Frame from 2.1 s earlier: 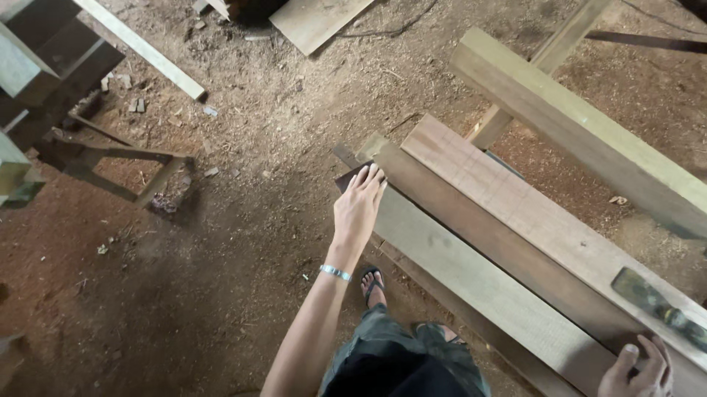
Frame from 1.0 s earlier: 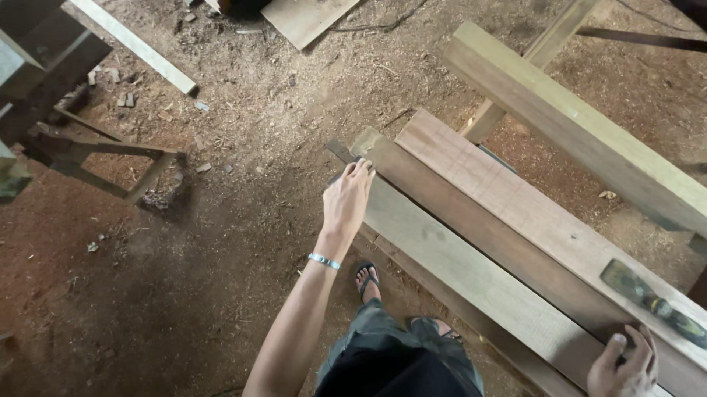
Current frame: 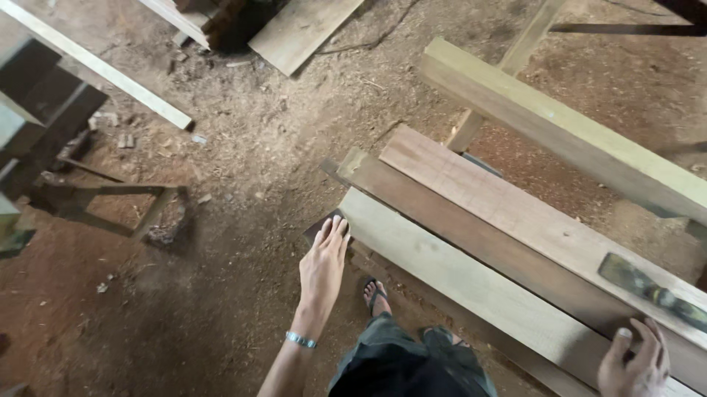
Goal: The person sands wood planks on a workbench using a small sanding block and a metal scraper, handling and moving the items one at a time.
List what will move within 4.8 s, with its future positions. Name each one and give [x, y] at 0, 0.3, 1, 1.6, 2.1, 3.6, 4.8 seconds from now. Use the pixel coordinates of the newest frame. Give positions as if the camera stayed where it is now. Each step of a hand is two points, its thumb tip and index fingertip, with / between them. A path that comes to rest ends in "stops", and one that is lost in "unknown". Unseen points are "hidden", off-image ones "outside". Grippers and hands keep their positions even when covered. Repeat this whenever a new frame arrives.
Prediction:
dark folded sandpaper block: [326, 227] [348, 189] [331, 224] [329, 230] [328, 229] [454, 255] [429, 230]
left hand: [346, 230]/[342, 214] [355, 197]/[352, 188] [330, 226]/[328, 210] [315, 223]/[329, 218] [316, 220]/[326, 218] [466, 280]/[484, 265] [457, 248]/[455, 228]
right hand: [630, 338]/[634, 336] [634, 344]/[640, 337] [632, 338]/[636, 332] [631, 338]/[632, 332] [628, 337]/[632, 331] [630, 328]/[636, 322] [625, 325]/[630, 314]

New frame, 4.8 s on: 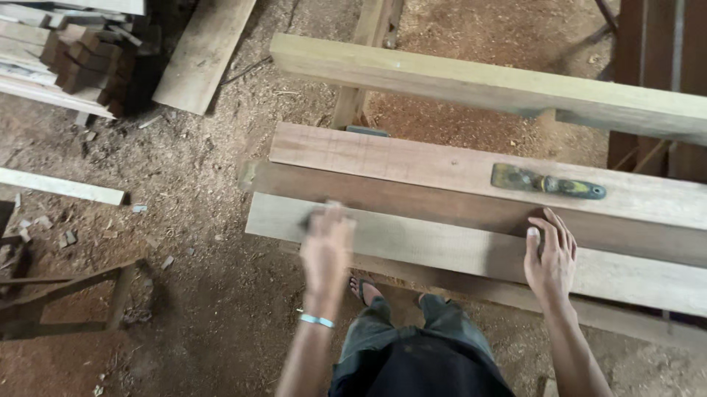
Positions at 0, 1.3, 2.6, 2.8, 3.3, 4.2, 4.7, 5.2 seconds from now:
dark folded sandpaper block: [323, 218] [362, 235] [571, 268] [578, 270] [541, 278] [564, 299] [581, 295] [586, 293]
left hand: [354, 224]/[347, 207] [387, 241]/[382, 225] [561, 259]/[563, 248] [558, 254]/[565, 246] [525, 271]/[523, 245] [489, 265]/[526, 245] [455, 263]/[479, 241] [454, 264]/[471, 234]
right hand: [532, 230]/[534, 219] [668, 288]/[669, 274] [667, 324]/[692, 291] [625, 318]/[653, 276] [537, 286]/[556, 259] [545, 291]/[573, 289] [577, 286]/[564, 283] [594, 280]/[579, 282]

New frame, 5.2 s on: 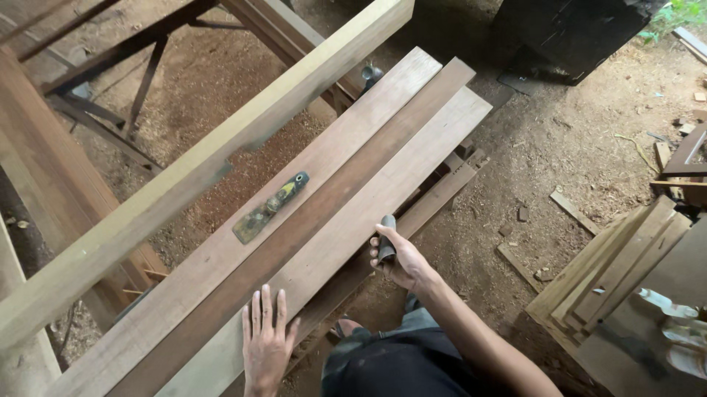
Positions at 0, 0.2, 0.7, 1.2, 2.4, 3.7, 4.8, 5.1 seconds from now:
dark folded sandpaper block: [387, 237] [391, 232] [485, 235] hidden hidden [506, 257] [522, 275] [526, 275]
pale grooved wooden plank: [309, 271] [309, 271] [309, 271] [309, 271] [309, 271] [309, 271] [317, 262] [320, 261]
left hand: [297, 318]/[279, 290] [318, 302]/[297, 272] [390, 230]/[379, 200] [433, 176]/[426, 149] [441, 120]/[427, 100] [323, 308]/[300, 276] [310, 300]/[299, 255] [307, 300]/[297, 256]
right hand: [380, 226]/[377, 234] [384, 224]/[379, 236] [480, 231]/[470, 232] [534, 266]/[535, 276] [520, 265]/[532, 272] [489, 243]/[499, 245] [508, 263]/[514, 267] [512, 264]/[516, 268]

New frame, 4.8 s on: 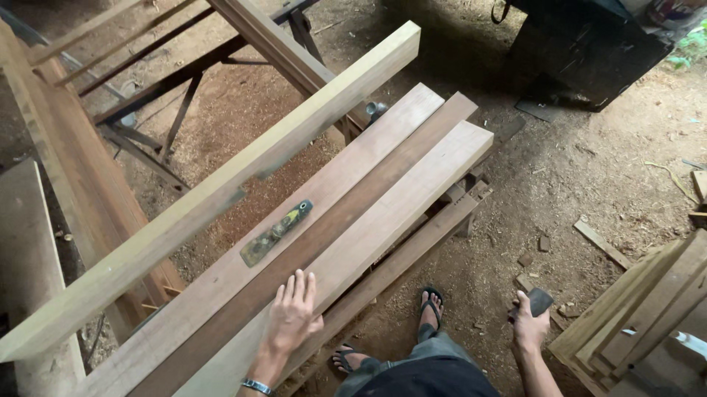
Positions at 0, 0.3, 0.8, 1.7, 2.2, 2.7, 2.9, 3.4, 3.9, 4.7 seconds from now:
dark folded sandpaper block: [537, 302] [541, 302] [542, 303] [532, 297] [526, 288] [522, 283] [513, 277] [464, 233] [385, 250] [371, 256]
pale grooved wooden plank: [326, 278] [329, 278] [329, 281] [331, 276] [342, 268] [354, 280] [349, 283] [334, 299] [327, 304] [324, 313]
left hand: [318, 317]/[310, 271] [316, 317]/[308, 273] [312, 317]/[307, 281] [315, 309]/[306, 273] [326, 309]/[310, 277] [339, 311]/[316, 288] [339, 310]/[316, 288] [341, 314]/[319, 288] [337, 318]/[316, 287] [330, 312]/[310, 287]
right hand: [522, 289]/[529, 294] [526, 290]/[531, 296] [523, 289]/[529, 294] [514, 286]/[521, 290] [507, 277]/[515, 283] [502, 269]/[510, 275] [501, 264]/[504, 269] [456, 244]/[460, 238] [386, 268]/[384, 246] [361, 269]/[371, 243]

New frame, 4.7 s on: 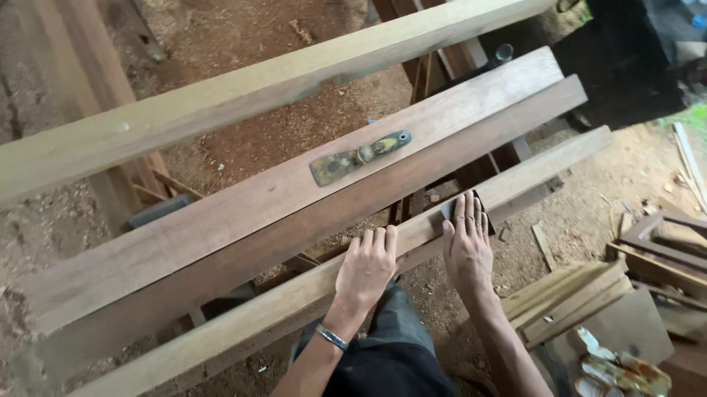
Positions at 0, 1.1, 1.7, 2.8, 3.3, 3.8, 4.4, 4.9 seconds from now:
dark folded sandpaper block: [465, 212] [474, 202] [459, 214] [497, 189] [567, 157] [521, 173] [521, 158] [507, 181]
pale grooved wooden plank: [370, 256] [364, 262] [367, 258] [370, 257] [389, 253] [419, 231] stops
left hand: [399, 259]/[387, 227] [397, 264]/[388, 232] [396, 266]/[388, 233] [402, 265]/[387, 233] [403, 266]/[387, 233] [406, 258]/[389, 225] [394, 255]/[375, 232] [393, 261]/[374, 239]
right hand: [450, 223]/[465, 197] [481, 222]/[486, 199] [465, 229]/[468, 208] [511, 194]/[514, 177] [558, 171]/[562, 154] [530, 185]/[529, 174] [562, 153]/[532, 149] [508, 191]/[493, 185]

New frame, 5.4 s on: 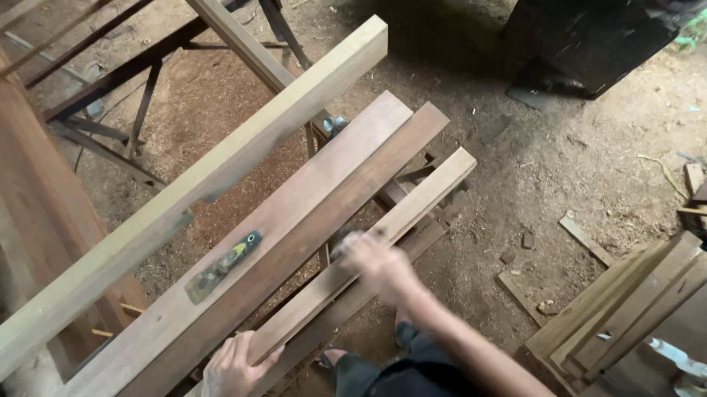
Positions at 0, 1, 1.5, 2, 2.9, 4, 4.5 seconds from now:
dark folded sandpaper block: [352, 246] [438, 171] [380, 245] [324, 308] [353, 313] [335, 353] [356, 323]
pale grooved wooden plank: [298, 309] [296, 311] [296, 329] [299, 326] [311, 315] stops
left hand: [275, 349]/[250, 337] [275, 352]/[245, 338] [280, 357]/[248, 343] [283, 367]/[256, 349] [375, 348]/[337, 327] [311, 370]/[305, 355] [374, 346]/[365, 314]
right hand: [360, 255]/[345, 250] [437, 183]/[432, 175] [390, 251]/[374, 239] [335, 317]/[323, 302] [379, 295]/[360, 305] [356, 326]/[356, 312] [381, 297]/[381, 298]

